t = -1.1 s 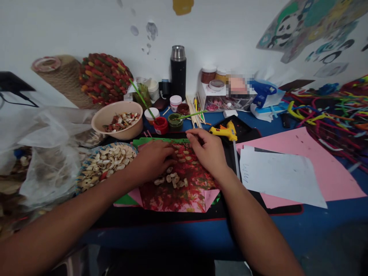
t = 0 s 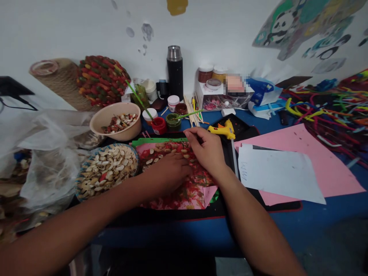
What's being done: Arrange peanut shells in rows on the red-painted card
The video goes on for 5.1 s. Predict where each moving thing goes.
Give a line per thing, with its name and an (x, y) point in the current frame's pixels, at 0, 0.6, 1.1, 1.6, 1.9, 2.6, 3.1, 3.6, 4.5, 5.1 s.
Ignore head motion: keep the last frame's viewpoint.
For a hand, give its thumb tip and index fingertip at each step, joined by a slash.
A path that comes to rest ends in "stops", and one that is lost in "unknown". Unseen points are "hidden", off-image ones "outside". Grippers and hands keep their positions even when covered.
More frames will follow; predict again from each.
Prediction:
left hand: (188, 178)/(188, 179) (184, 170)/(186, 166) (182, 166)/(182, 166) (177, 175)/(179, 175) (174, 178)/(177, 177) (159, 150)/(161, 150) (156, 152)/(156, 153) (192, 151)/(192, 151) (191, 154)/(192, 154) (181, 184)/(182, 182)
right hand: (187, 133)/(183, 134) (185, 136)/(180, 137) (184, 138)/(179, 139) (183, 139)/(179, 140) (183, 139)/(179, 140) (183, 139)/(179, 140) (183, 138)/(179, 140) (203, 120)/(199, 125) (195, 124)/(193, 128) (194, 125)/(192, 130)

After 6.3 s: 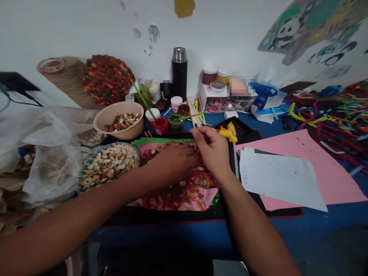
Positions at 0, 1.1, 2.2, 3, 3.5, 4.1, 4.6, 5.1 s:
left hand: (192, 168)/(191, 166) (194, 175)/(199, 171) (184, 187)/(184, 189) (172, 173)/(176, 172) (167, 165)/(167, 165) (155, 167)/(156, 167) (173, 171)/(170, 171) (170, 164)/(166, 164)
right hand: (193, 131)/(190, 134) (190, 133)/(187, 136) (186, 137)/(184, 140) (184, 140)/(182, 143) stops

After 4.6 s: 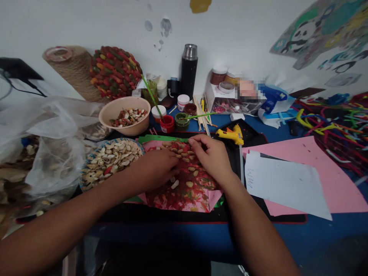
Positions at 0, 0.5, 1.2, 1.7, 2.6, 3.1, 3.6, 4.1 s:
long pale peanut shell: (175, 185) (175, 185) (175, 185) (175, 185) (179, 184) (181, 181) (182, 184) (182, 184)
left hand: (178, 170)/(174, 170) (176, 163)/(172, 163) (180, 174)/(178, 174) (181, 180)/(182, 178) (179, 186)/(176, 188) (178, 181)/(171, 182) (173, 171)/(170, 174) (174, 167)/(175, 168)
right hand: (192, 141)/(189, 143) (191, 141)/(189, 144) (191, 142)/(188, 144) (191, 142)/(187, 144) (190, 143)/(186, 145) (188, 145)/(185, 146) stops

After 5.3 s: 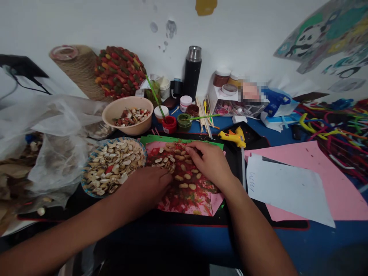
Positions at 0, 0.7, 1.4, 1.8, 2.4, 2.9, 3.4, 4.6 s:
left hand: (164, 184)/(165, 187) (167, 175)/(164, 177) (163, 151)/(160, 155) (157, 143)/(156, 144) (159, 145)/(156, 147) (157, 144)/(154, 146) (168, 156)/(170, 156) (168, 156)/(173, 155)

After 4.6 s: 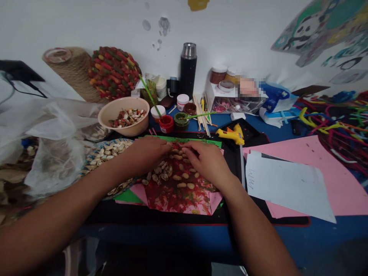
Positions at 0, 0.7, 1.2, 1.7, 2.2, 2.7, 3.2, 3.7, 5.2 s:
left hand: (167, 156)/(172, 155) (167, 172)/(171, 170) (170, 171)/(170, 169) (169, 168)/(166, 168) (165, 163)/(163, 163) (172, 166)/(173, 165) (160, 160)/(159, 159) (165, 162)/(162, 165) (152, 151)/(153, 152)

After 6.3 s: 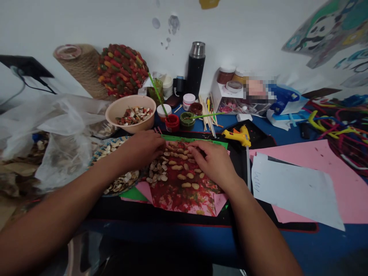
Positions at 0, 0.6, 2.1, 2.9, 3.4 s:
left hand: (162, 149)/(161, 150) (164, 151)/(164, 151) (163, 157)/(163, 160) (163, 160)/(162, 161) (166, 168)/(165, 171)

